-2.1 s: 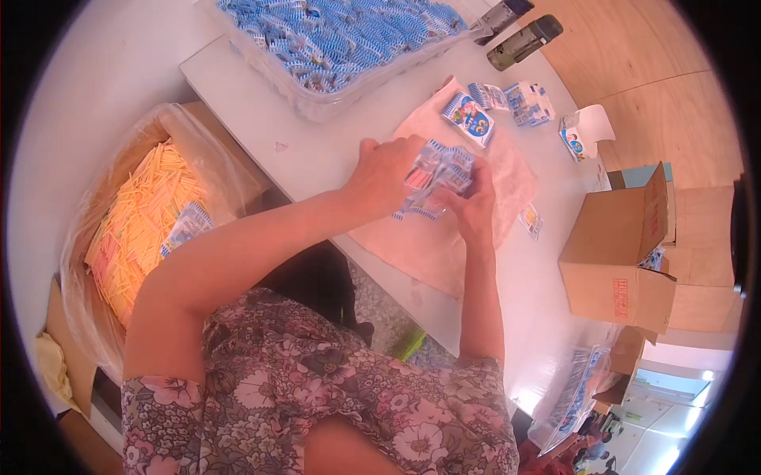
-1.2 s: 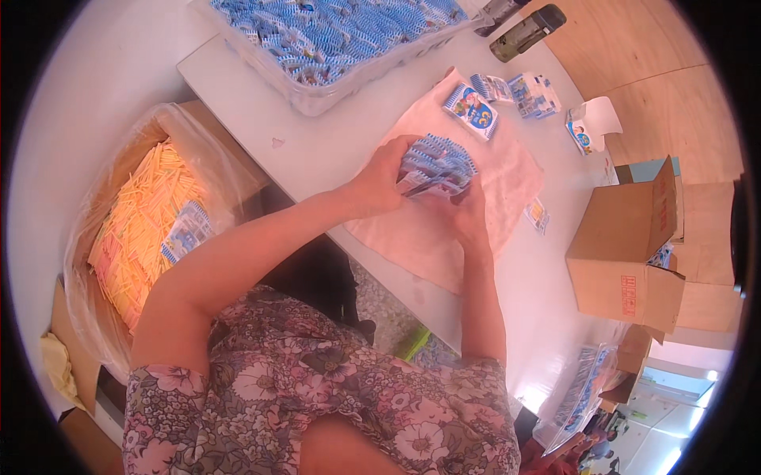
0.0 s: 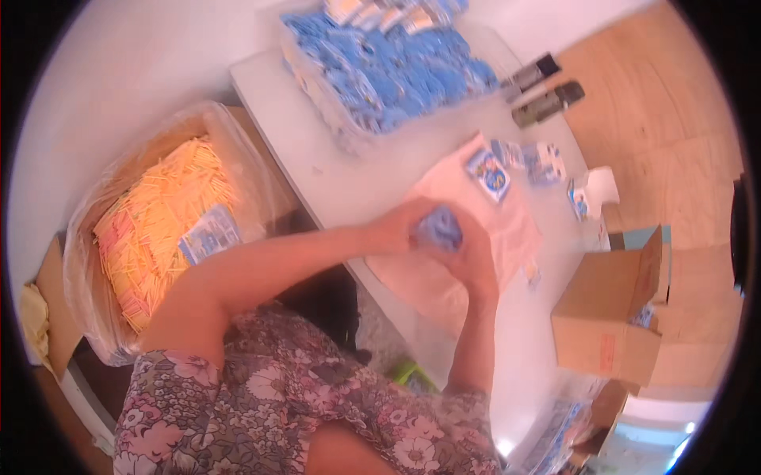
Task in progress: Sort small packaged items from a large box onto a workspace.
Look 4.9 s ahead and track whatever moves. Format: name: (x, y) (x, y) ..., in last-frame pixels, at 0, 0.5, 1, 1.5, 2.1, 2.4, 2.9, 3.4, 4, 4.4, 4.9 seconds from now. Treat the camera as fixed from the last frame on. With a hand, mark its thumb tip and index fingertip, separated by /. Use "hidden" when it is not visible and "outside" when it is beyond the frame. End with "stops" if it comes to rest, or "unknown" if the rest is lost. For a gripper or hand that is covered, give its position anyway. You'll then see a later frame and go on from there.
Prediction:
stack of filled blue-striped packets: (439, 229) (425, 72) (349, 18) (352, 9) (311, 22) stops
blue-striped plastic packet: (209, 235) (209, 235) (209, 235) (209, 235) (213, 248) (162, 220) (99, 233) (73, 257) (83, 250) (96, 244) (158, 260)
bunch of yellow and pink sticks: hidden hidden hidden hidden hidden hidden hidden hidden hidden (151, 205) (139, 226)
left hand: (427, 251)/(446, 204) (278, 244)/(278, 209) (169, 233)/(159, 215) (195, 247)/(185, 231) (205, 234)/(198, 229) (163, 219)/(168, 216) (103, 230)/(114, 227) (84, 252)/(81, 241) (91, 246)/(90, 236) (107, 246)/(108, 238) (167, 260)/(166, 251)
right hand: (427, 247)/(446, 207) (421, 59)/(439, 43) (334, 6)/outside outside (225, 197)/(203, 175) (168, 207)/(179, 194) (187, 231)/(185, 219) (157, 235)/(155, 224) (158, 230)/(153, 225) (153, 216)/(156, 211) (138, 238)/(143, 236)

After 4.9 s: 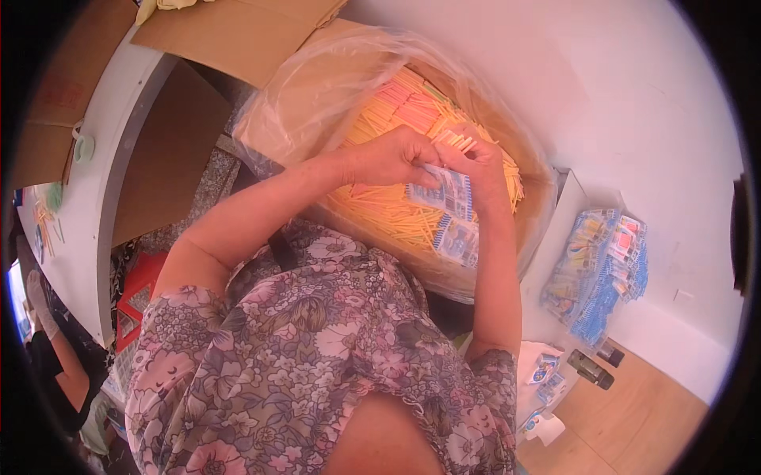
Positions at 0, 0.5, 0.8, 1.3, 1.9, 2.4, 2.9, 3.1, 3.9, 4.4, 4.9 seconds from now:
blue-striped plastic packet: (441, 190) (427, 197) (431, 207) (441, 181) (459, 201) (452, 204) (460, 205) (457, 210) (464, 201) (524, 347) (535, 360)
bunch of yellow and pink sticks: (457, 141) (451, 147) (464, 167) (490, 209) (485, 244) (481, 249) (489, 237) (486, 227) (459, 197) hidden hidden
left hand: (432, 188)/(437, 180) (424, 190)/(430, 184) (427, 194)/(435, 189) (434, 173)/(438, 175) (449, 190)/(448, 194) (449, 192)/(452, 196) (443, 198)/(451, 194) (444, 202)/(452, 198) (457, 192)/(458, 194) (430, 169)/(438, 167) (449, 209)/(461, 194)
right hand: (443, 143)/(443, 144) (432, 141)/(442, 150) (454, 152)/(456, 161) (501, 180)/(496, 191) (496, 220)/(494, 229) (487, 222)/(485, 232) (497, 210)/(494, 219) (493, 200)/(490, 210) (495, 198)/(499, 190) (525, 347)/(539, 340) (537, 363)/(550, 365)

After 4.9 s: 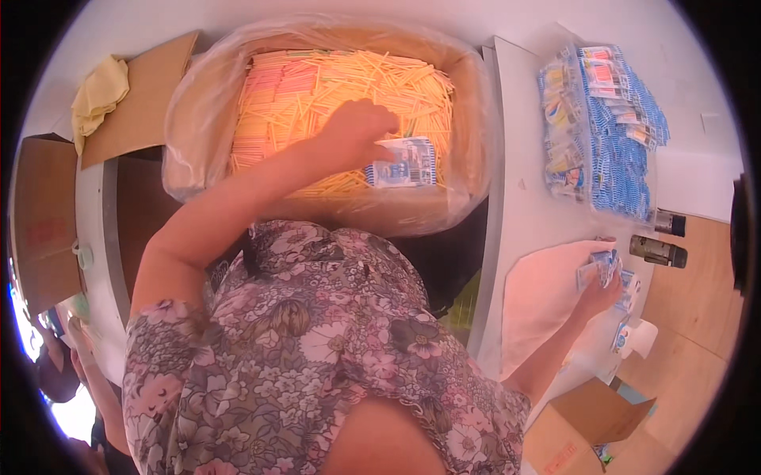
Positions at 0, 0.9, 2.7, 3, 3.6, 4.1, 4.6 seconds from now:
blue-striped plastic packet: (402, 163) (405, 159) (331, 174) (323, 174) (319, 150) (331, 159) (338, 155)
bunch of yellow and pink sticks: hidden hidden (317, 80) (323, 69) (332, 114) (327, 117) (343, 118)
left hand: (389, 151)/(391, 130) (402, 154)/(400, 150) (322, 187)/(321, 184) (316, 177)/(322, 173) (332, 152)/(340, 145) (331, 150)/(335, 142) (330, 148)/(333, 141)
right hand: (601, 275)/(616, 270) (434, 167)/(442, 152) (307, 77)/(304, 83) (309, 56)/(305, 63) (314, 112)/(317, 93) (340, 125)/(348, 126) (365, 115)/(371, 128)

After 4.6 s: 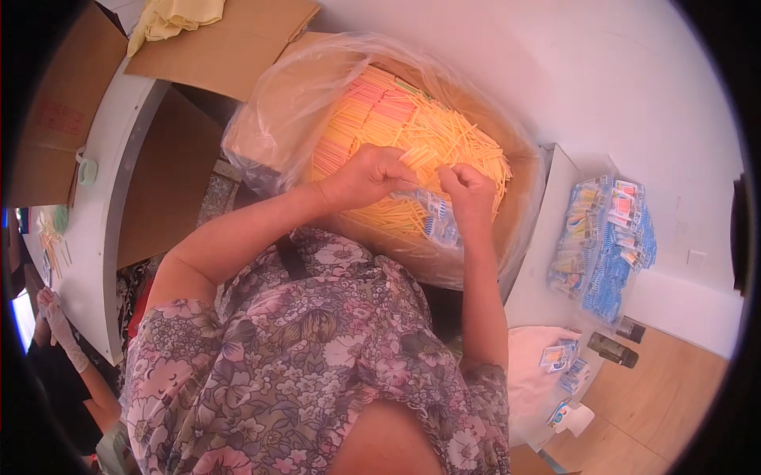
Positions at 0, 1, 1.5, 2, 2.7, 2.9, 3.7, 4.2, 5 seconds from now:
blue-striped plastic packet: (426, 204) (423, 197) (457, 217) (463, 210) (459, 222) (454, 221) (491, 227) (556, 350) (560, 354)
bunch of yellow and pink sticks: (423, 163) (465, 218) (485, 249) (452, 240) (488, 226) (485, 217) (479, 219) hidden hidden
blue-striped plastic packet: (445, 232) (445, 232) (445, 232) (445, 232) (445, 232) (445, 232) (445, 232) (445, 232) (463, 222)
left hand: (408, 188)/(414, 183) (414, 189)/(421, 187) (441, 201)/(444, 200) (439, 200)/(444, 196) (429, 216)/(437, 213) (430, 217)/(437, 214) (469, 216)/(475, 218) (431, 212)/(447, 198) (453, 203)/(455, 197)
right hand: (444, 170)/(443, 183) (424, 213)/(432, 209) (495, 222)/(494, 235) (451, 224)/(456, 220) (487, 198)/(491, 214) (485, 192)/(487, 206) (521, 217)/(515, 203) (558, 349)/(566, 349) (533, 309)/(548, 306)

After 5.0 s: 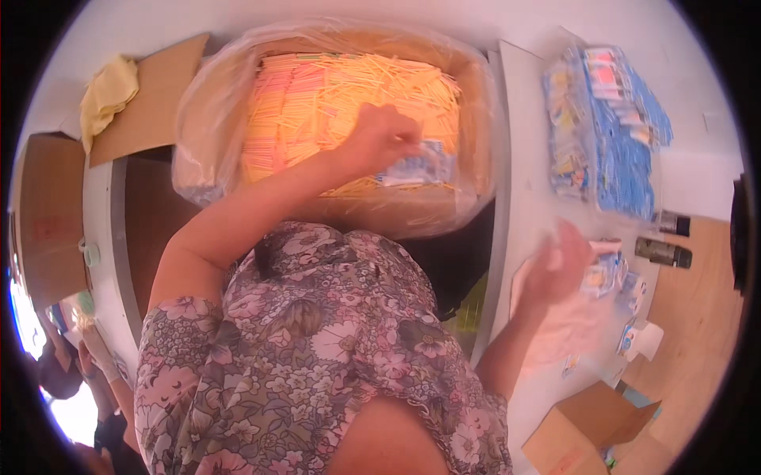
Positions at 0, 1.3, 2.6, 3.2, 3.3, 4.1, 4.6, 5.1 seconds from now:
blue-striped plastic packet: (416, 163) (335, 168) (334, 143) (353, 122) (365, 127) (379, 130) (597, 278) (601, 283)
bunch of yellow sticks: hidden (338, 105) (385, 108) (448, 155) (433, 143) (395, 134) hidden hidden
left hand: (414, 151)/(413, 143) (360, 177)/(360, 173) (354, 146)/(357, 135) (365, 132)/(370, 131) (370, 136)/(375, 131) (391, 133)/(400, 139) (416, 165)/(417, 141) (416, 156)/(417, 140)
right hand: (548, 236)/(565, 228) (345, 106)/(345, 101) (374, 97)/(382, 102) (436, 120)/(442, 133) (423, 105)/(432, 121) (417, 105)/(425, 91) (605, 277)/(610, 267) (617, 279)/(630, 280)

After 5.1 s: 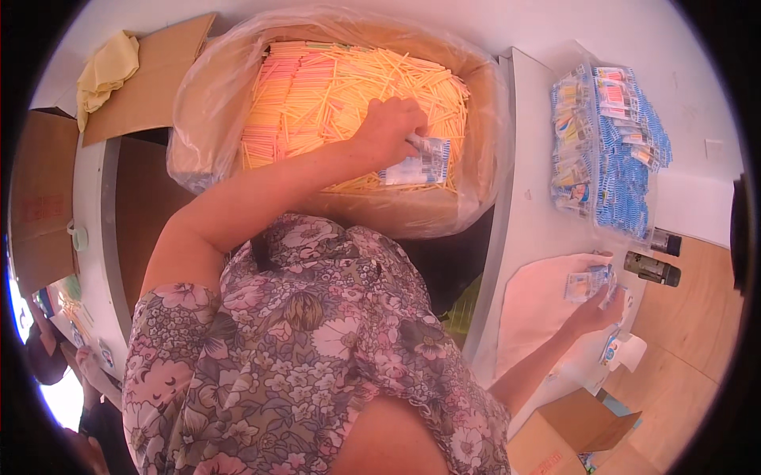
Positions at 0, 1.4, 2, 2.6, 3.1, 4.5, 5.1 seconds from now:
bunch of yellow sticks: hidden hidden hidden (402, 75) (403, 82) (406, 76) (353, 107)
left hand: (414, 152)/(417, 136) (388, 155)/(386, 157) (387, 164)/(387, 164) (391, 170)/(392, 165) (393, 169)/(391, 166) (393, 170)/(390, 167) (389, 198)/(388, 193)
right hand: (605, 282)/(618, 284) (407, 93)/(417, 76) (416, 81)/(411, 60) (390, 68)/(387, 76) (399, 62)/(394, 69) (395, 59)/(392, 61) (358, 113)/(358, 99)

